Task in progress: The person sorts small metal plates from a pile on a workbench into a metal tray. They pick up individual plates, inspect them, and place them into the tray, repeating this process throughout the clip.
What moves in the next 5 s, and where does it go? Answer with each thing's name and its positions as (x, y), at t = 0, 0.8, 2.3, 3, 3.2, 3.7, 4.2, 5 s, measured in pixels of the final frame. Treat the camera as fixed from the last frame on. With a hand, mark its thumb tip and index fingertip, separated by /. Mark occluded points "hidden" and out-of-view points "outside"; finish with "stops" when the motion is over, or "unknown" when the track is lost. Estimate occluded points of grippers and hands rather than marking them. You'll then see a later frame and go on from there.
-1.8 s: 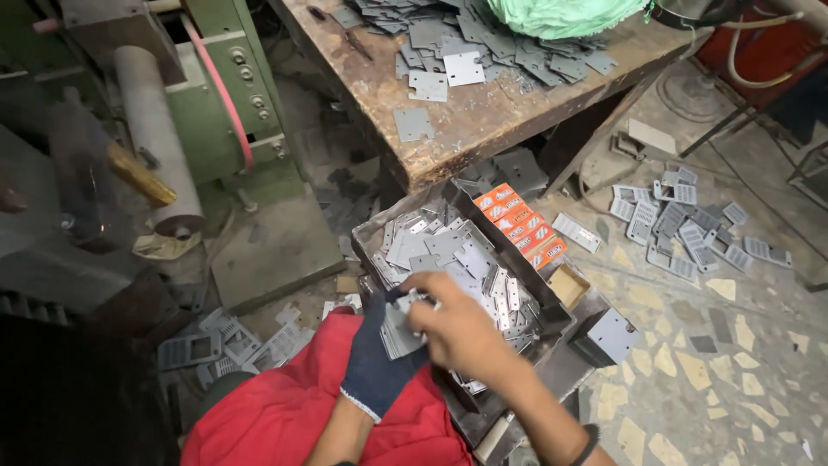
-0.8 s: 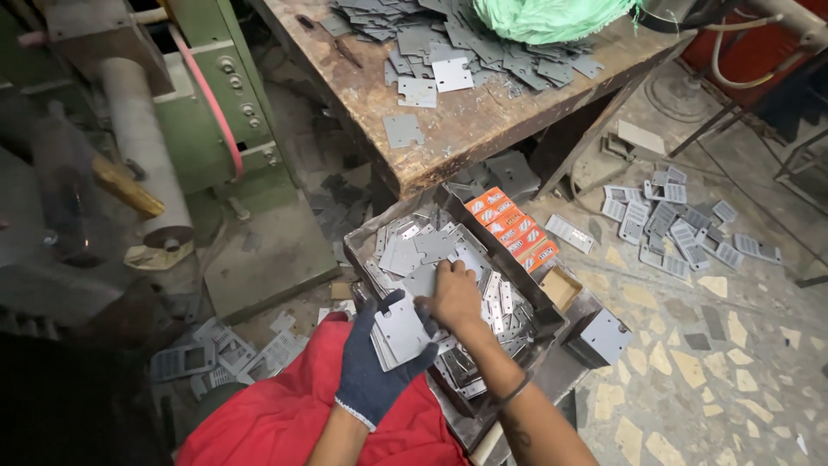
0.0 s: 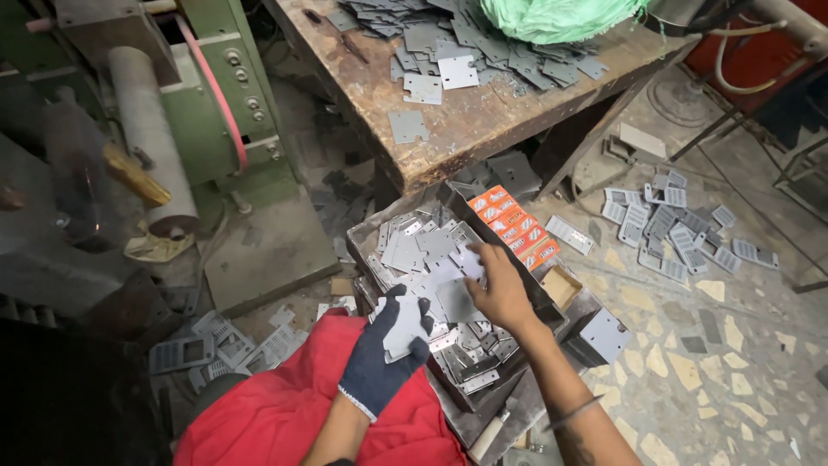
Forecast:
right hand: (468, 286)/(463, 252) (470, 303)/(476, 286) (453, 271)/(481, 246) (434, 302)/(434, 288) (426, 322)/(427, 312) (463, 345)/(486, 308) (428, 324)/(439, 315) (443, 299)/(460, 280)

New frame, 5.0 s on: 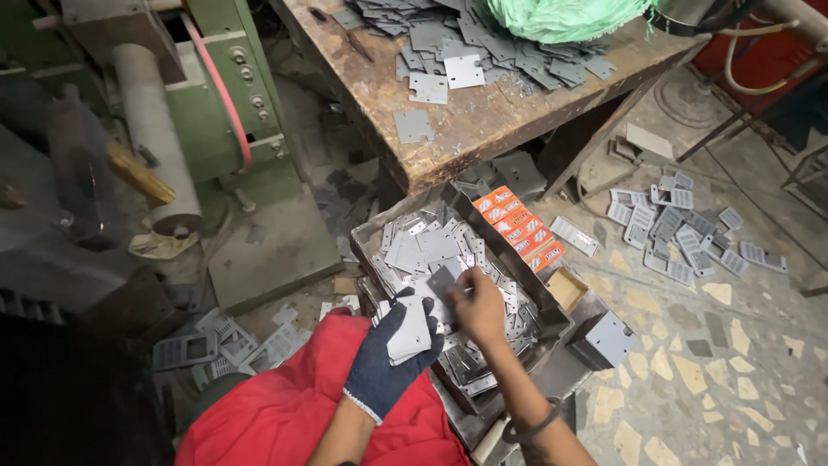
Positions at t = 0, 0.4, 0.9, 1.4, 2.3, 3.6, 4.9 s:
notched grey metal plate: hidden hidden hidden (408, 247) (408, 247) (407, 251) (427, 330)
left hand: (395, 309)/(408, 293) (387, 299)/(418, 296) (394, 309)/(415, 298) (405, 314)/(418, 295) (408, 318)/(422, 297) stops
right hand: (447, 297)/(463, 278) (442, 314)/(430, 311) (424, 304)/(413, 278) (439, 256)/(437, 223) (430, 257)/(441, 246) (405, 271)/(417, 236) (445, 327)/(442, 310)

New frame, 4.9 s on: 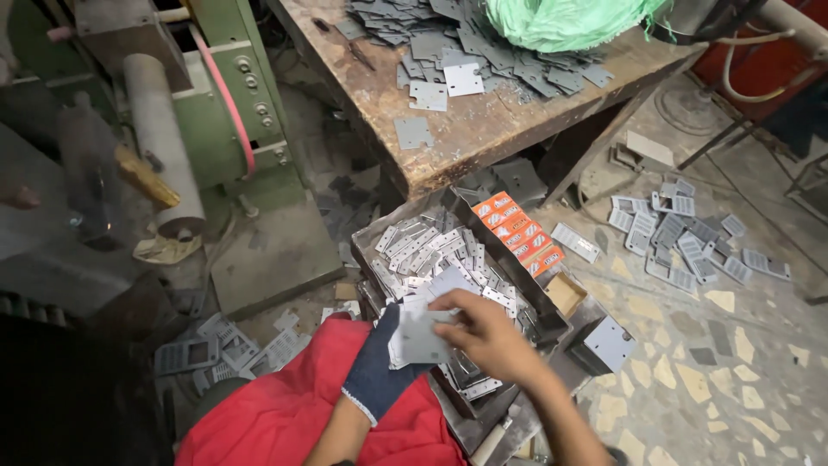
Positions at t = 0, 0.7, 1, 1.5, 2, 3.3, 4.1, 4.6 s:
notched grey metal plate: hidden hidden hidden hidden hidden (439, 307) (448, 287) (409, 330)
left hand: (392, 308)/(423, 301) (404, 322)/(422, 310) (403, 321)/(420, 307) (393, 310)/(418, 304) (401, 321)/(420, 306) (392, 319)/(415, 307) (393, 317)/(419, 306) (376, 314)/(416, 306)
right hand: (442, 334)/(440, 317) (442, 312)/(469, 281) (455, 299)/(469, 282) (434, 326)/(422, 320) (454, 285)/(456, 265) (441, 316)/(451, 281) (469, 296)/(472, 281) (425, 361)/(429, 336)

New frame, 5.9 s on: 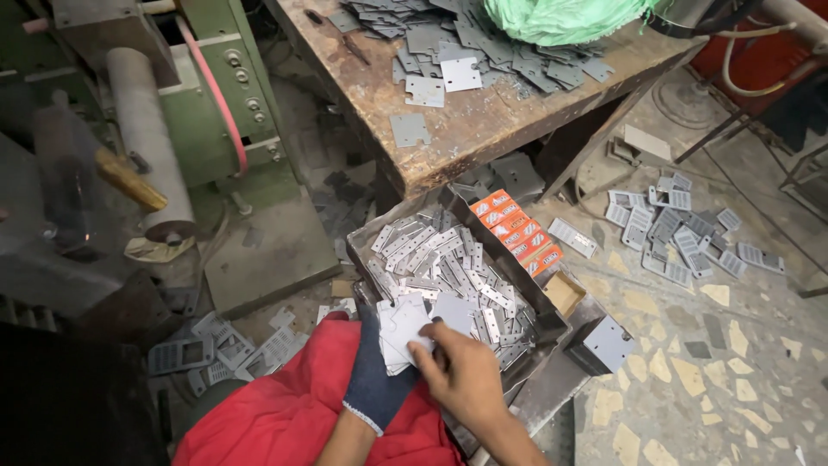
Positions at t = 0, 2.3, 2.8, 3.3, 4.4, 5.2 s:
stack of grey metal plates: (404, 334) (427, 381) (439, 380) (444, 360) (429, 310) (430, 325)
right hand: (415, 347)/(426, 337) (408, 435)/(425, 333) (424, 422)/(432, 327) (424, 408)/(436, 307) (438, 349)/(462, 304) (453, 350)/(455, 312)

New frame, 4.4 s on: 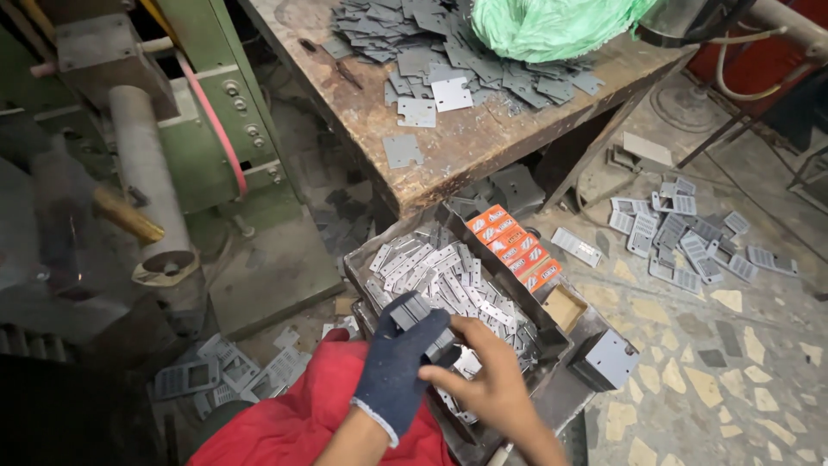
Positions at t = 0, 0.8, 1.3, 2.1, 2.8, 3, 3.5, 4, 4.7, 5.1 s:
stack of grey metal plates: (426, 326) (428, 341) (423, 344) (424, 351) (413, 358) (421, 363) (424, 367) (428, 368) (432, 362) (432, 326)
left hand: (437, 321)/(418, 296) (427, 334)/(432, 319) (421, 333)/(425, 319) (396, 349)/(418, 311) (409, 348)/(425, 325) (417, 353)/(433, 327) (389, 327)/(433, 326) (419, 341)/(445, 326) (437, 340)/(446, 326) (415, 301)/(415, 300)
right hand: (436, 365)/(459, 318) (452, 365)/(453, 327) (446, 370)/(448, 328) (467, 351)/(467, 322) (440, 395)/(440, 354) (422, 421)/(433, 328) (410, 425)/(419, 308) (426, 423)/(427, 312) (417, 417)/(429, 305) (427, 352)/(443, 315)

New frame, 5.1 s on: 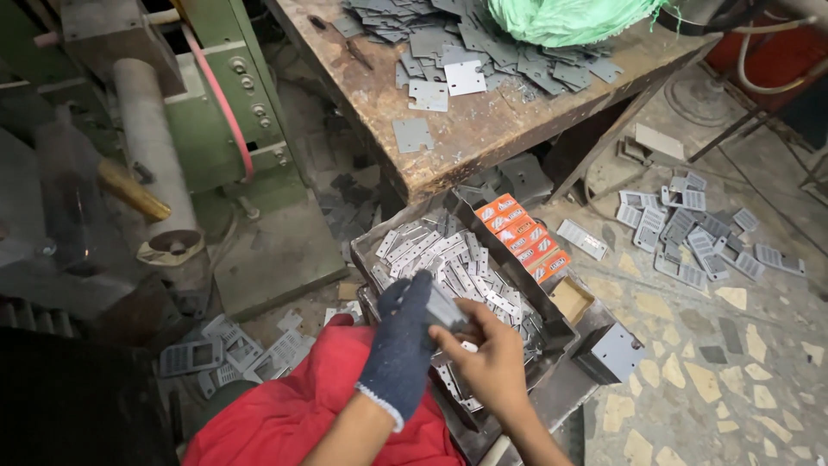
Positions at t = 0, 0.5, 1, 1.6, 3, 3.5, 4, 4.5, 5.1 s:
stack of grey metal plates: (440, 311) (434, 313) (455, 159) (531, 155) (444, 102) (449, 109) (445, 118) (447, 128) (419, 109)
notched grey metal plate: (413, 135) (413, 135) (413, 135) (404, 44) (402, 24) stops
left hand: (424, 285)/(423, 284) (424, 310)/(435, 295) (455, 180)/(450, 142) (431, 100)/(427, 72) (437, 114)/(429, 76) (435, 118)/(431, 84) (426, 113)/(432, 100) (430, 122)/(434, 109) (442, 202)/(434, 187)
right hand: (433, 337)/(451, 300) (458, 327)/(452, 316) (461, 195)/(468, 165) (532, 165)/(541, 151) (439, 132)/(462, 95) (455, 128)/(467, 105) (451, 117)/(454, 127) (509, 113)/(498, 124) (590, 316)/(633, 247)

